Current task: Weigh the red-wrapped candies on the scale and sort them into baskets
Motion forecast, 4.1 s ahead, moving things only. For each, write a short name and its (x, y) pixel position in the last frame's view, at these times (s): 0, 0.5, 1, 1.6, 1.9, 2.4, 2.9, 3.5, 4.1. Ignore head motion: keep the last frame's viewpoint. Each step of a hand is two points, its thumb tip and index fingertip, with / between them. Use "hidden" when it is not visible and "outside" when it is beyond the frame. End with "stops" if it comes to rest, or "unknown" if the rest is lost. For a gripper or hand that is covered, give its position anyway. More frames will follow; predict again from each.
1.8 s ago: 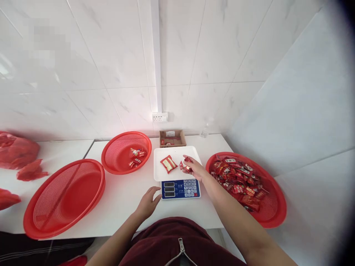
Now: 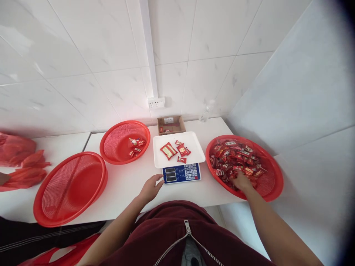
red plastic basket: (125, 143) (125, 143) (125, 143) (124, 142) (63, 205) stops
red plastic basket: (70, 188) (70, 188) (70, 188) (70, 188) (74, 174) (80, 155) (128, 146) stops
left hand: (163, 181)/(164, 176) (164, 182)/(165, 177) (162, 183)/(163, 179) (119, 158)/(102, 158) unknown

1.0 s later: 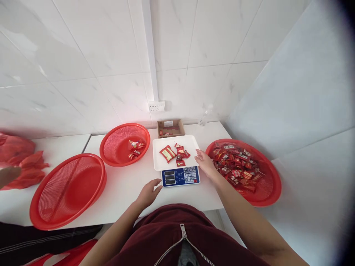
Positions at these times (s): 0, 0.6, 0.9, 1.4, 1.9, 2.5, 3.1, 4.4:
red plastic basket: (125, 145) (125, 144) (76, 183) stops
red plastic basket: (68, 191) (68, 191) (72, 178) (79, 156) (126, 148) (130, 148) stops
handful of red and gold candies: (175, 154) (175, 154) (175, 154) (175, 154) (175, 154) (175, 154) (176, 152) (131, 162)
left hand: (161, 186)/(162, 181) (118, 160)/(101, 160) unknown
right hand: (196, 157)/(195, 150) (210, 176)/(211, 172) stops

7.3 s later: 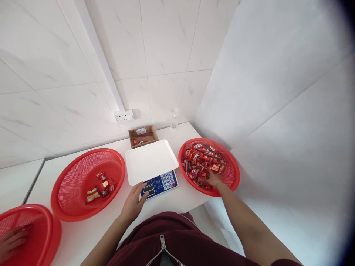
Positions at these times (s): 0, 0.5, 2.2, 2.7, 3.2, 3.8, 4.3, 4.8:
handful of orange and dark red candies: (206, 175) (207, 163) (151, 165) stops
handful of red-wrapped candies: hidden hidden hidden hidden hidden (206, 174) (214, 168) (151, 189)
left hand: (146, 192)/(147, 185) (147, 193)/(148, 186) (143, 193)/(142, 182) (148, 196)/(148, 186) (152, 195)/(153, 188) (150, 198)/(151, 190) (147, 200)/(149, 192) (150, 187)/(155, 185)
right hand: (203, 180)/(206, 170) (207, 162)/(212, 157) unknown

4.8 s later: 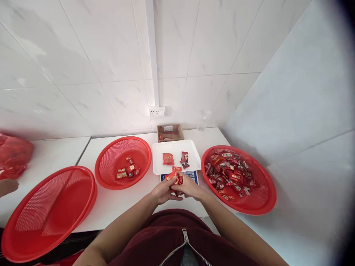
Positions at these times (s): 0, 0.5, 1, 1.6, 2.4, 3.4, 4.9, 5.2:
handful of red-wrapped candies: (176, 180) (165, 177) (165, 179) (163, 186) (152, 189) (155, 191) hidden hidden
left hand: (176, 176)/(179, 177) (166, 170)/(169, 172) (166, 174)/(170, 175) (165, 180)/(167, 180) (155, 188)/(154, 186) (159, 188)/(159, 187) (179, 176)/(179, 164) (162, 160)/(159, 152)
right hand: (174, 185)/(175, 176) (179, 167)/(181, 164) (170, 182)/(170, 179) (175, 175)/(175, 170) (185, 193)/(189, 197) (183, 167)/(184, 160) (205, 183)/(209, 175) (205, 183)/(207, 177)

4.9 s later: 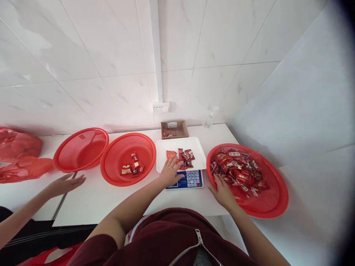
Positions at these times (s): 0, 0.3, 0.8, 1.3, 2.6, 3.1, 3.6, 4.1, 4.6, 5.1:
red plastic basket: (81, 150) (81, 150) (78, 149) (102, 149) (130, 150) stops
handful of orange and dark red candies: (179, 157) (179, 157) (179, 157) (179, 157) (157, 145) (139, 152) stops
bunch of dark red candies: (187, 157) (187, 157) (187, 157) (187, 157) (187, 157) (187, 157) (192, 154) (146, 148) (143, 153) (143, 153)
left hand: (183, 175)/(183, 163) (166, 159)/(163, 150) (113, 150)/(102, 147) (126, 157)/(122, 153) (159, 148)/(161, 144) (182, 153)/(178, 144) (196, 160)/(195, 154) (159, 152)/(155, 145) (140, 170)/(139, 163) (173, 180)/(172, 173)

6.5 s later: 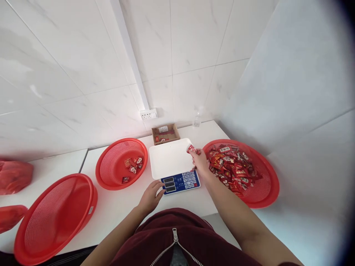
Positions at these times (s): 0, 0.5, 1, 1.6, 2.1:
handful of red and white candies: (193, 151) (177, 160) (175, 163) stops
left hand: (164, 191)/(166, 186) (156, 193)/(158, 188) (159, 192)/(162, 187) stops
right hand: (190, 150)/(195, 151) (182, 155)/(185, 156) (189, 158)/(192, 153) (219, 180)/(228, 170) (230, 169)/(234, 164)

